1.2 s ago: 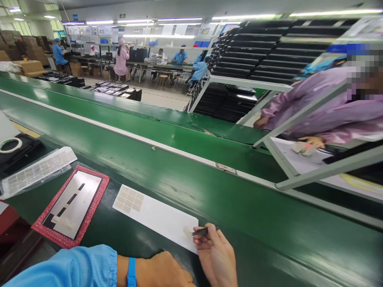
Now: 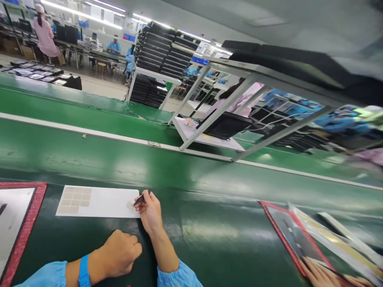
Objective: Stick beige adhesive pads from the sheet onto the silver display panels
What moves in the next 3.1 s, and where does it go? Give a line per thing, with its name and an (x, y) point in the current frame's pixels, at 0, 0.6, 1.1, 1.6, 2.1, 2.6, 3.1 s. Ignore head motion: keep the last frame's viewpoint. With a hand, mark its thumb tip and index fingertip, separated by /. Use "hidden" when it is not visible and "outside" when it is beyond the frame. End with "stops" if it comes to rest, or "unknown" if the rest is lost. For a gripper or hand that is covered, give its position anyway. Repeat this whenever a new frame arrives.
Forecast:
black tweezers: (139, 200) (139, 200) (139, 201) (139, 200) (140, 200) (237, 222) (211, 231)
beige adhesive pad: (130, 206) (130, 205) (130, 206) (130, 206) (130, 205) (220, 218) (197, 230)
silver display panel on red bubble wrap: (294, 237) (294, 237) (294, 237) (294, 237) (294, 237) (294, 237) (219, 261)
left hand: (128, 255)/(131, 255) (128, 255)/(131, 256) (129, 256)/(131, 256) (128, 256)/(131, 256) (130, 253)/(130, 253) (166, 260)/(156, 248) (178, 247)/(170, 225)
right hand: (144, 190)/(143, 196) (144, 190)/(143, 195) (144, 191)/(143, 196) (144, 190)/(143, 196) (144, 190)/(143, 196) (239, 209)/(240, 220) (211, 219)/(213, 228)

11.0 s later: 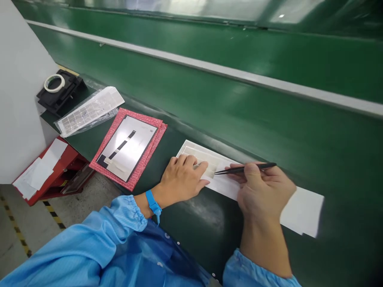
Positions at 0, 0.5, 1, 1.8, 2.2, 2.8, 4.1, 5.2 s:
black tweezers: (244, 168) (249, 168) (246, 168) (243, 168) (242, 167) (261, 173) (329, 195) (325, 194)
beige adhesive pad: (211, 171) (211, 171) (211, 171) (212, 173) (211, 172) (225, 176) (298, 191) (294, 191)
left hand: (208, 182)/(203, 167) (209, 183)/(206, 166) (210, 183)/(206, 166) (210, 183)/(205, 168) (209, 183)/(206, 167) (206, 182)/(202, 167) (229, 195)/(225, 202) (226, 195)/(223, 202)
right hand: (244, 162)/(249, 165) (247, 163)/(252, 166) (243, 161)/(248, 165) (241, 160)/(244, 167) (239, 157)/(242, 165) (263, 164)/(263, 173) (379, 191)/(338, 190) (372, 190)/(335, 189)

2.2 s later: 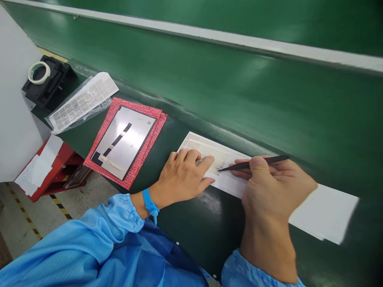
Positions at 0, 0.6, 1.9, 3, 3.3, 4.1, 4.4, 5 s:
black tweezers: (251, 163) (274, 170) (358, 194) (352, 192) (354, 193) (353, 190) stops
beige adhesive pad: (215, 169) (230, 173) (319, 189) (313, 189) stops
left hand: (212, 180)/(209, 163) (208, 178)/(204, 162) (234, 194)/(229, 201) (231, 194)/(227, 201) stops
right hand: (249, 152)/(251, 160) (278, 160)/(277, 169) outside/(369, 187) outside/(366, 185) outside/(368, 186) outside/(366, 186) outside/(365, 185) outside/(369, 186)

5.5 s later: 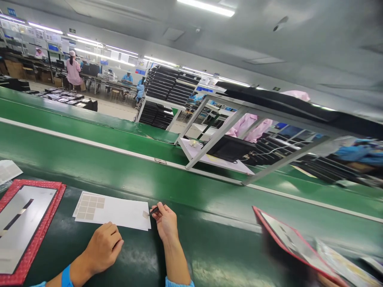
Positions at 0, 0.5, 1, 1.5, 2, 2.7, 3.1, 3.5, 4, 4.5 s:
right hand: (158, 202)/(158, 206) (158, 202)/(158, 206) (158, 202)/(159, 207) (159, 202)/(159, 206) (159, 202)/(159, 206) (159, 202)/(159, 206) (159, 202)/(159, 206) (159, 202)/(160, 206) (159, 202)/(159, 206) (185, 213)/(180, 212)

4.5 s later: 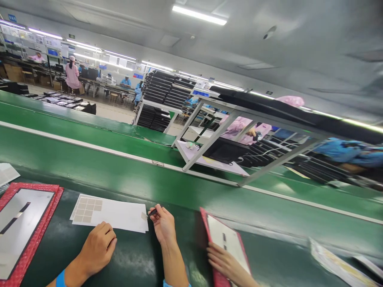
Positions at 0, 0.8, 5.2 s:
black tweezers: (153, 212) (243, 264) (197, 264)
beige adhesive pad: (144, 215) (220, 259) hidden
silver display panel on red bubble wrap: (227, 247) (227, 247) (185, 233)
left hand: (112, 236)/(113, 243) (155, 262)/(154, 257) outside/(178, 279)
right hand: (182, 215)/(176, 214) (238, 247)/(244, 263) (191, 257)/(193, 258)

